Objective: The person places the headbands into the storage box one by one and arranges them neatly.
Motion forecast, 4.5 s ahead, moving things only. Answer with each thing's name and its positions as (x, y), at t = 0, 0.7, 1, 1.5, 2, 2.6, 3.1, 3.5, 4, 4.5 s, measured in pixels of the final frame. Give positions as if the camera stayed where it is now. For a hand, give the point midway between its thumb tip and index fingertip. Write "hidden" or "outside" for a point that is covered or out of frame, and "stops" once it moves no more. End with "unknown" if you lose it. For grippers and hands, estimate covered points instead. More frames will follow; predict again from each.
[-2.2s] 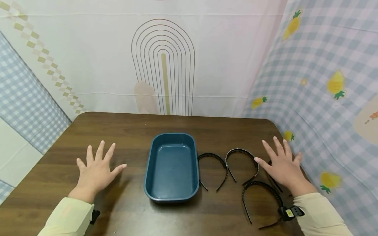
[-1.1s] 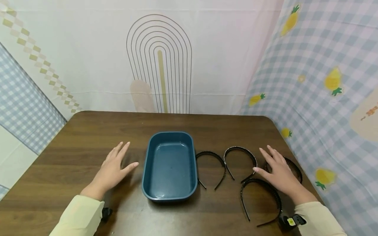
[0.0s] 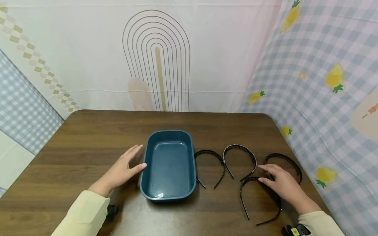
black toothed headband: (256, 178) (256, 178) (256, 178) (255, 173) (244, 155) (217, 139) (199, 131) (183, 131) (170, 136) (166, 143)
right hand: (259, 173) (262, 180) (263, 181) (262, 176) (250, 158) (225, 140) (205, 133) (189, 133) (176, 137) (172, 144)

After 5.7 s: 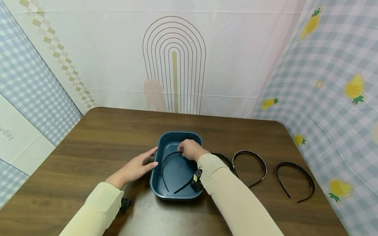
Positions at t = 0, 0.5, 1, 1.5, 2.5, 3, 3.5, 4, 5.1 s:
right hand: (182, 153) (180, 150) (180, 144) (191, 139) (231, 142) (248, 150) (265, 151) (281, 154) (290, 162)

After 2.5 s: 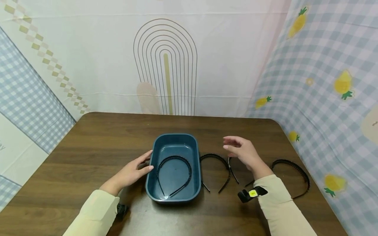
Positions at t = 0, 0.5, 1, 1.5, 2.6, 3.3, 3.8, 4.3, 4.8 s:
black toothed headband: (287, 162) (287, 162) (287, 162) (287, 162) (281, 159) (283, 159) (283, 159) (279, 150) (265, 140)
right hand: (225, 142) (242, 149) (259, 149) (275, 151) (284, 159) (285, 161) (287, 161) (283, 152) (269, 142)

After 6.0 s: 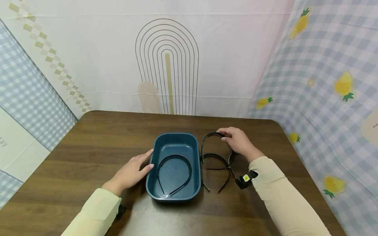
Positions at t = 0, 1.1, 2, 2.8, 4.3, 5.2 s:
black toothed headband: (217, 134) (186, 137) (174, 146) (173, 153) (176, 155) (176, 155)
right hand: (221, 135) (188, 140) (177, 147) (175, 154) (190, 137) (215, 144)

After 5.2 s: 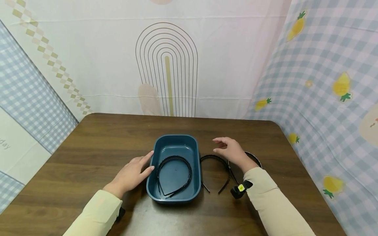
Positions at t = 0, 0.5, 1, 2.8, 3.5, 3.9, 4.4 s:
black headband with silver trim: (251, 155) (251, 155) (251, 155) (243, 151) (245, 149) (242, 146) (236, 140)
right hand: (215, 145) (227, 148) (238, 148) (248, 154) (252, 152) (250, 149) (243, 144)

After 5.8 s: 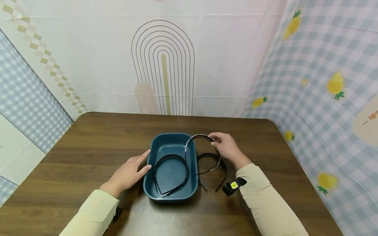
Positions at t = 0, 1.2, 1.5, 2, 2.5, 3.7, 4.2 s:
black headband with silver trim: (202, 136) (179, 142) (176, 144) (173, 148) (173, 152) (175, 155) (175, 155)
right hand: (211, 140) (186, 145) (183, 146) (179, 149) (178, 152) (179, 147) (188, 141)

